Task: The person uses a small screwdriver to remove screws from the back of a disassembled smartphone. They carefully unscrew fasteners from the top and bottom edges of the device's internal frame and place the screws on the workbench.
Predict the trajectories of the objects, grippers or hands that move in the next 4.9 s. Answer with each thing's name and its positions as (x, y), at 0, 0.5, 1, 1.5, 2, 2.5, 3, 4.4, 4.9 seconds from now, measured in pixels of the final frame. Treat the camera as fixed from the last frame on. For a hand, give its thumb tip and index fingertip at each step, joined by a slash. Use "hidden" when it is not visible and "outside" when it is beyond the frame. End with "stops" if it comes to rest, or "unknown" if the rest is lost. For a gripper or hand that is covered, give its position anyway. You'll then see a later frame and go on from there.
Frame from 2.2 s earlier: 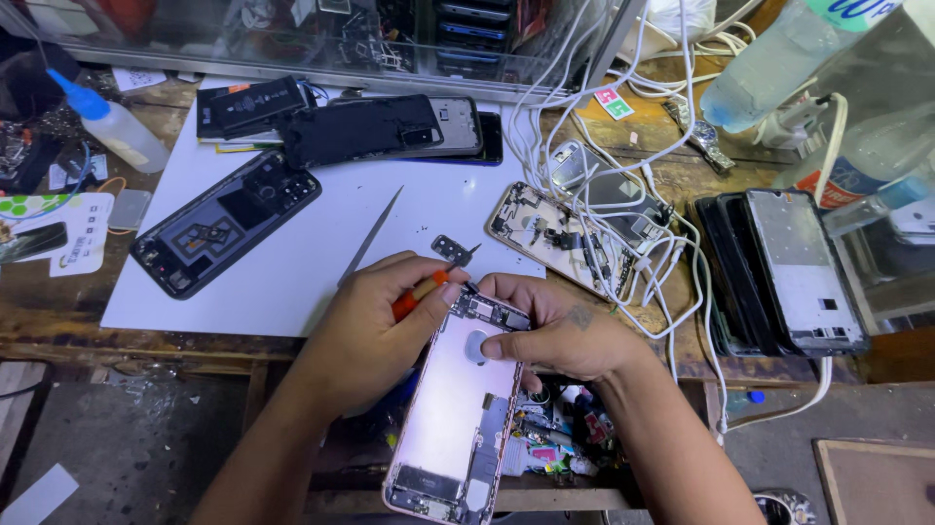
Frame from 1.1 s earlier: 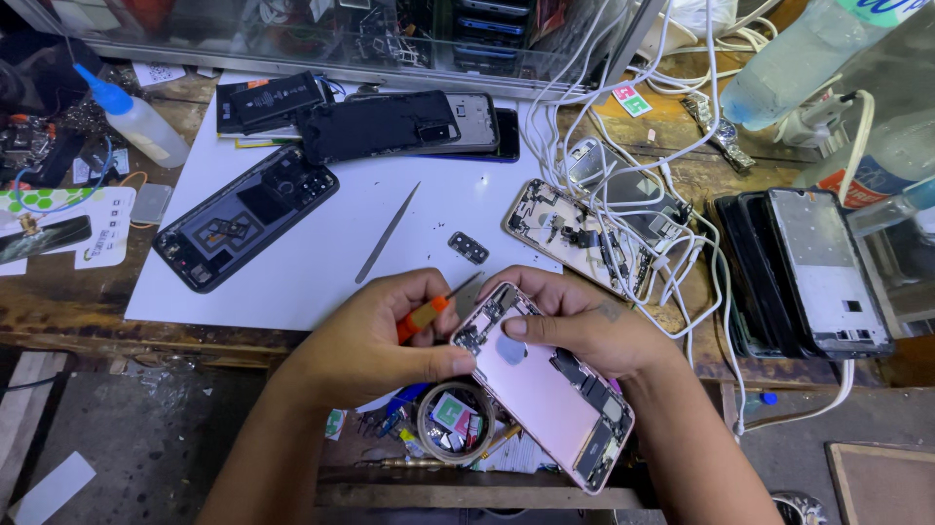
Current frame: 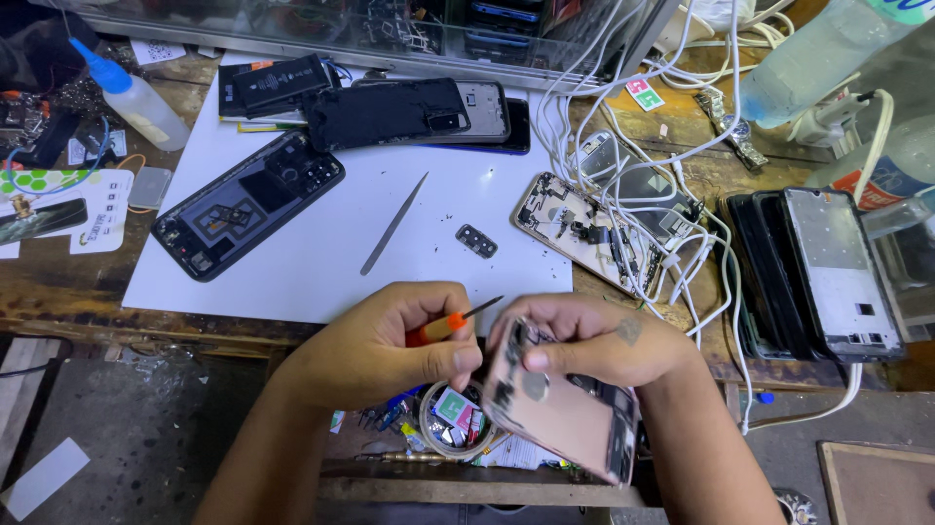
rose-gold phone housing: (561, 403) (552, 378) (514, 377) (504, 366) (510, 337) (510, 337) (500, 324) (494, 328) (493, 327)
small orange screwdriver: (446, 324) (455, 287) (434, 259) (434, 253) (464, 247) (475, 250) (482, 285) stops
left hand: (474, 359)/(457, 358) (477, 301)/(469, 294) (461, 264)/(459, 266) (463, 252)/(461, 229) (488, 265)/(475, 224) (486, 267)/(484, 226) (489, 297)/(471, 280) (490, 292)/(476, 257) (487, 290)/(474, 254)
right hand: (530, 362)/(497, 347) (511, 303)/(489, 285) (512, 301)/(493, 269) (523, 290)/(483, 258) (550, 260)/(499, 260) (562, 246)/(499, 222) (566, 241)/(505, 211) (558, 246)/(501, 212) (557, 247)/(500, 212)

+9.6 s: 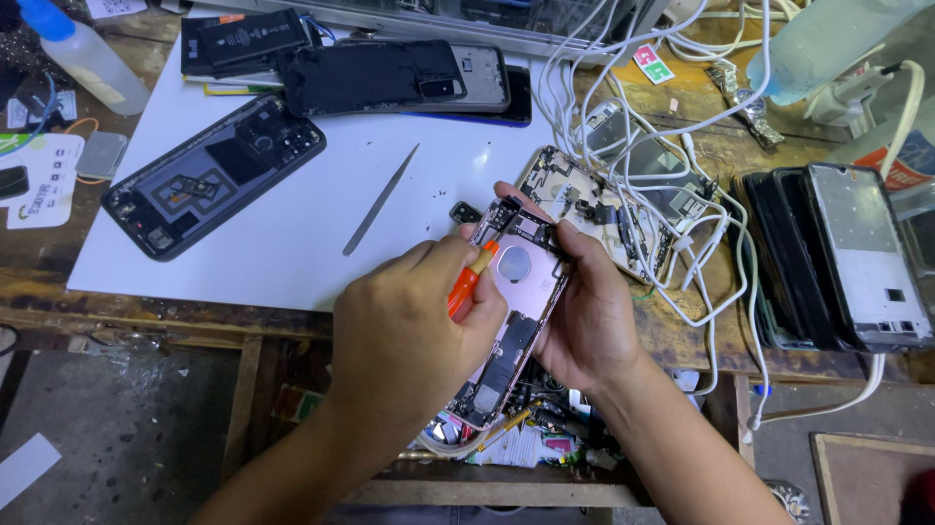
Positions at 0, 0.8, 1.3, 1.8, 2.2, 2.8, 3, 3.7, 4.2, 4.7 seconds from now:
rose-gold phone housing: (500, 312) (494, 317) (500, 324) (562, 424) (568, 440) (524, 400) (502, 385) (508, 395) (516, 380) (506, 375)
small orange screwdriver: (479, 265) (477, 268) (467, 270) (373, 208) (381, 208) (434, 230) (446, 246) (442, 273) (449, 295) (450, 295)
left hand: (486, 272)/(473, 241) (481, 274)/(469, 237) (475, 282)/(466, 272) (381, 220)/(375, 211) (388, 220)/(378, 211) (438, 246)/(427, 218) (481, 266)/(470, 220) (466, 286)/(480, 258) (475, 314)/(478, 279) (472, 312)/(486, 288)
right hand: (565, 225)/(497, 192) (562, 228)/(497, 194) (575, 229)/(504, 198) (644, 286)/(509, 256) (644, 305)/(502, 273) (608, 277)/(498, 257) (576, 264)/(490, 262) (579, 267)/(480, 258) (542, 289)/(478, 240) (502, 296)/(474, 251)

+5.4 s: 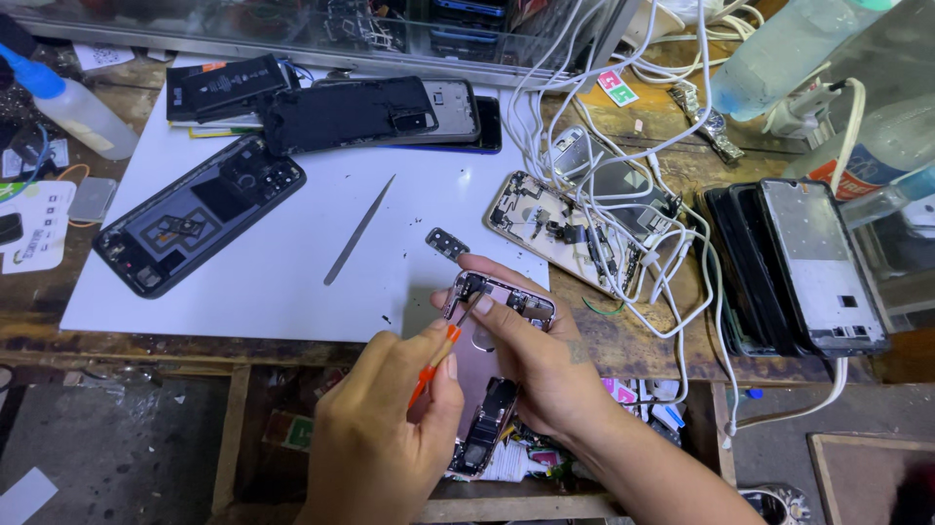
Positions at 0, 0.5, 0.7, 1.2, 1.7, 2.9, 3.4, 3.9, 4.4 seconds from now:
rose-gold phone housing: (484, 375) (472, 378) (472, 380) (471, 376) (461, 370) (460, 354) (465, 356) (471, 366) (472, 370)
small orange screwdriver: (441, 350) (431, 347) (431, 347) (431, 343) (432, 342) (440, 338) (447, 333) stops
left hand: (450, 364)/(441, 326) (442, 360)/(435, 331) (440, 357)/(434, 331) (441, 354)/(435, 328) (443, 356)/(434, 320) (447, 347)/(438, 321) (458, 343)/(442, 323) (466, 353)/(453, 332) (467, 352)/(453, 333)
right hand: (481, 304)/(462, 262) (479, 308)/(450, 266) (478, 306)/(451, 265) (478, 302)/(453, 262) (476, 298)/(453, 256) (480, 292)/(461, 250) (474, 318)/(455, 249) (479, 344)/(458, 259) (480, 344)/(459, 262)

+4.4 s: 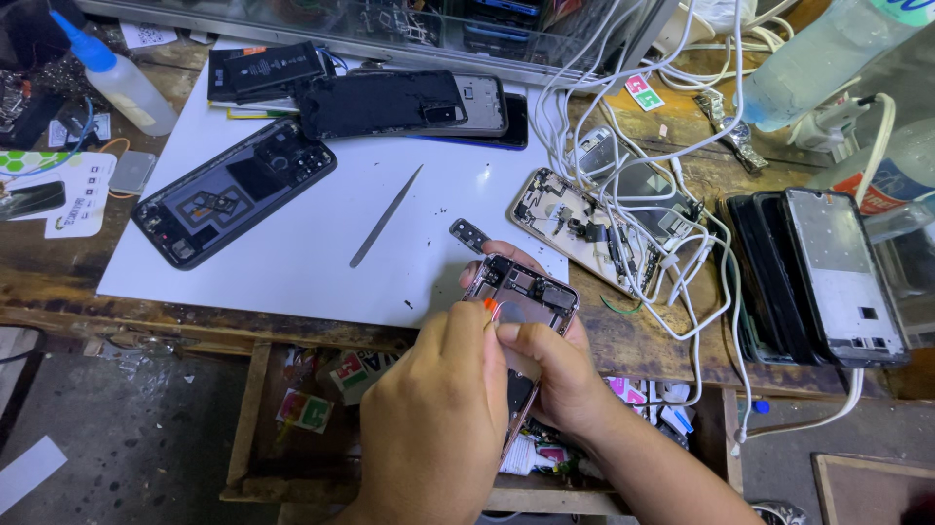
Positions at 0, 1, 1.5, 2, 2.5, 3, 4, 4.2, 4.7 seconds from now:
right hand: (509, 332)/(490, 252) (515, 353)/(488, 260) (509, 353)/(486, 256) (513, 344)/(490, 259) (510, 357)/(490, 259) (509, 356)/(491, 263) (510, 345)/(498, 263) (572, 308)/(500, 255) (581, 287)/(497, 254)

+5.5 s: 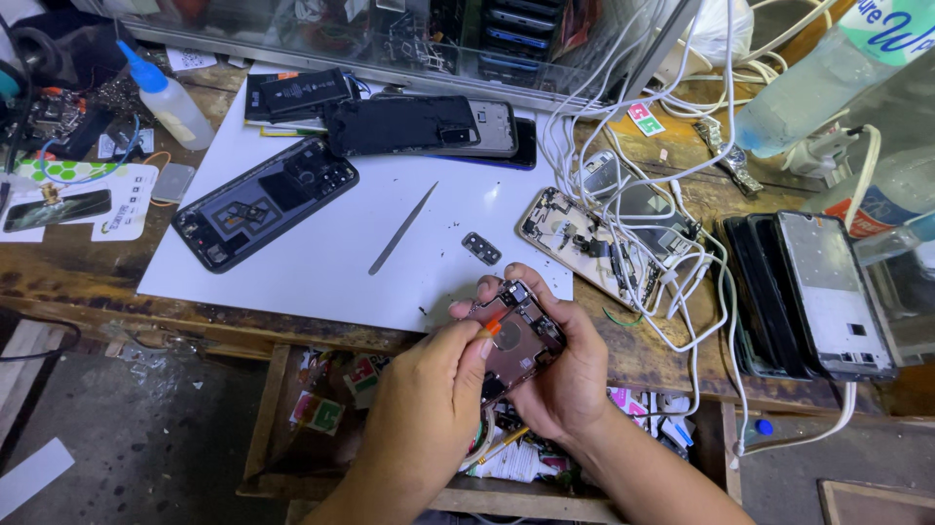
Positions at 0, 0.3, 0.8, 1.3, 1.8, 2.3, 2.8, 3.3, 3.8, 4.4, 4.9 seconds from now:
rose-gold phone housing: (486, 357) (485, 358) (483, 361) (483, 359) (483, 362) (481, 360) (483, 360) (491, 355) (546, 385) (565, 378) (570, 386)
small orange screwdriver: (484, 334) (481, 333) (477, 339) (480, 338) (480, 337) (481, 339) (483, 340) (467, 346) (496, 273) (492, 275) (484, 285)
left hand: (485, 338)/(486, 333) (489, 344)/(478, 334) (489, 341)/(469, 335) (492, 344)/(474, 338) (494, 344)/(478, 341) (504, 345)/(479, 321) (500, 342)/(482, 321) (487, 345)/(472, 323) (521, 286)/(536, 263) (521, 290)/(535, 264) (512, 304)/(521, 290)
right hand: (546, 294)/(508, 279) (546, 296)/(507, 280) (544, 301)/(507, 283) (548, 298)/(508, 283) (548, 305)/(507, 284) (547, 305)/(509, 282) (547, 305)/(510, 282) (565, 294)/(516, 272) (615, 231)/(512, 266) (608, 222)/(522, 267) (605, 227)/(530, 263)

